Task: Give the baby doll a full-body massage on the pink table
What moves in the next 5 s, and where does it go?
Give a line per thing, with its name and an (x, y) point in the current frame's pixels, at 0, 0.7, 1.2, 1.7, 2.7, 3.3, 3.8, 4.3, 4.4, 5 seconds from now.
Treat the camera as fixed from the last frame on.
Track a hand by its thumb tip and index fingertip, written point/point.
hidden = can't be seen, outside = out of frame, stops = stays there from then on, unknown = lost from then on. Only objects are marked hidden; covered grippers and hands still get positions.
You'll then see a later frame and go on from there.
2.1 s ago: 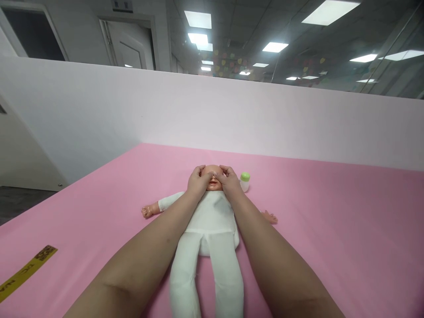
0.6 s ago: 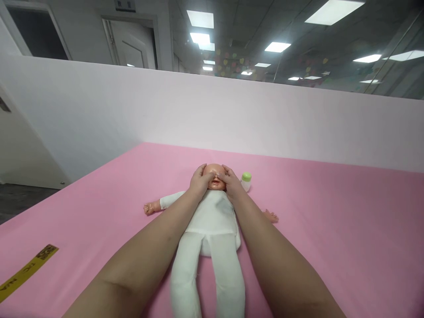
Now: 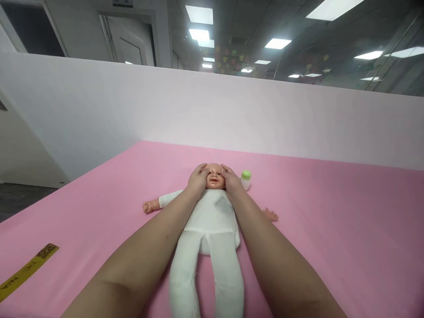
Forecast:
left hand: (209, 169)/(208, 164) (212, 172)/(207, 164) (208, 169)/(207, 164) (209, 171)/(208, 163) (209, 169)/(207, 165) (208, 168)/(207, 164) (212, 183)/(204, 165) (212, 181)/(202, 168) stops
right hand: (221, 169)/(222, 164) (216, 172)/(221, 163) (221, 169)/(221, 164) (221, 173)/(222, 165) (221, 169)/(221, 164) (219, 171)/(222, 164) (214, 185)/(226, 164) (212, 183)/(225, 167) (212, 184)/(225, 168) (219, 181)/(224, 168)

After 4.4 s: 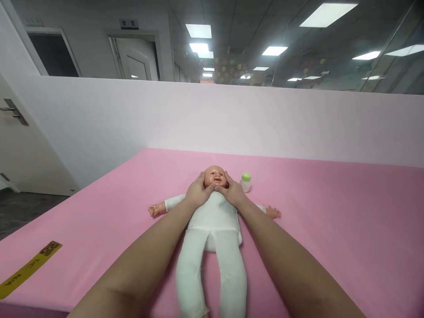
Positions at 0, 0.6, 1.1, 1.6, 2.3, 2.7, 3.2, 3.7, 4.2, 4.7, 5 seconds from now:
left hand: (215, 185)/(206, 172) (215, 182)/(208, 173) (212, 180)/(210, 174) (216, 184)/(212, 177) (213, 180)/(211, 174) (216, 184)/(212, 176) (214, 183)/(212, 175) (208, 178)/(207, 174) (216, 184)/(212, 176) (212, 181)/(212, 175) (213, 180)/(212, 175)
right hand: (215, 187)/(227, 171) (221, 183)/(225, 171) (223, 180)/(226, 171) (219, 185)/(225, 171) (228, 177)/(224, 173) (218, 185)/(225, 172) (220, 184)/(224, 172) (222, 180)/(224, 172) (217, 186)/(224, 174) (224, 182)/(225, 173) (223, 181)/(225, 173)

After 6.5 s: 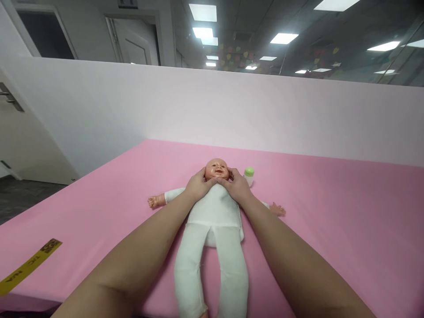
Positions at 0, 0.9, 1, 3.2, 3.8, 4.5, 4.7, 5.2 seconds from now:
left hand: (218, 178)/(214, 170) (213, 173)/(211, 169) (216, 176)/(212, 169) (243, 158)/(243, 169) (192, 177)/(202, 179) (178, 171)/(198, 176) (171, 170)/(191, 172) (179, 172)/(200, 175)
right hand: (218, 180)/(226, 168) (224, 175)/(225, 169) (220, 178)/(225, 168) (246, 177)/(246, 168) (247, 174)/(246, 166) (173, 224)/(186, 189) (159, 238)/(171, 190) (174, 212)/(183, 184)

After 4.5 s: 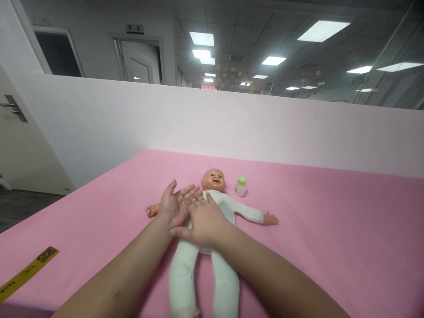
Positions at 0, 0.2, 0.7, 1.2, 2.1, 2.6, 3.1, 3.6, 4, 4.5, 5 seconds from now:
left hand: (177, 180)/(195, 184) (170, 178)/(188, 181) (178, 180)/(198, 184) (167, 178)/(189, 178) (168, 178)/(192, 178) (178, 176)/(196, 181) (203, 201)/(194, 211) (205, 203)/(196, 214) (203, 206)/(195, 216) (215, 229)/(226, 213) (208, 204)/(211, 192)
right hand: (171, 230)/(184, 197) (159, 242)/(170, 197) (172, 218)/(181, 191) (160, 245)/(171, 200) (159, 250)/(170, 199) (174, 227)/(185, 195) (223, 272)/(201, 252) (213, 227)/(211, 201) (225, 208)/(221, 195) (224, 210)/(221, 196) (224, 212)/(221, 196)

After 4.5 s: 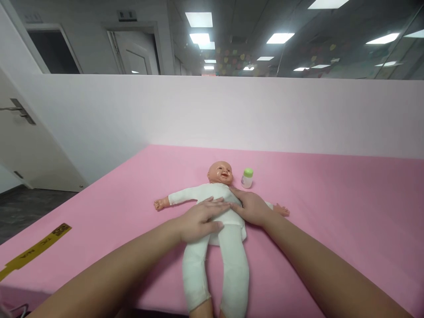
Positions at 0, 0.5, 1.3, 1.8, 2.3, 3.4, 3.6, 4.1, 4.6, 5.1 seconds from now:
left hand: (223, 223)/(233, 206) (214, 197)/(217, 185) (211, 194)/(211, 184) (213, 195)/(212, 185) (218, 213)/(224, 218) (211, 194)/(214, 185) (208, 191)/(212, 186) (209, 193)/(213, 187) (209, 194)/(212, 187) (210, 215)/(222, 215)
right hand: (231, 203)/(227, 188) (231, 205)/(227, 189) (219, 234)/(208, 211) (228, 202)/(226, 187) (232, 199)/(229, 190) (231, 203)/(229, 193) (231, 211)/(225, 201) (219, 226)/(211, 205) unknown

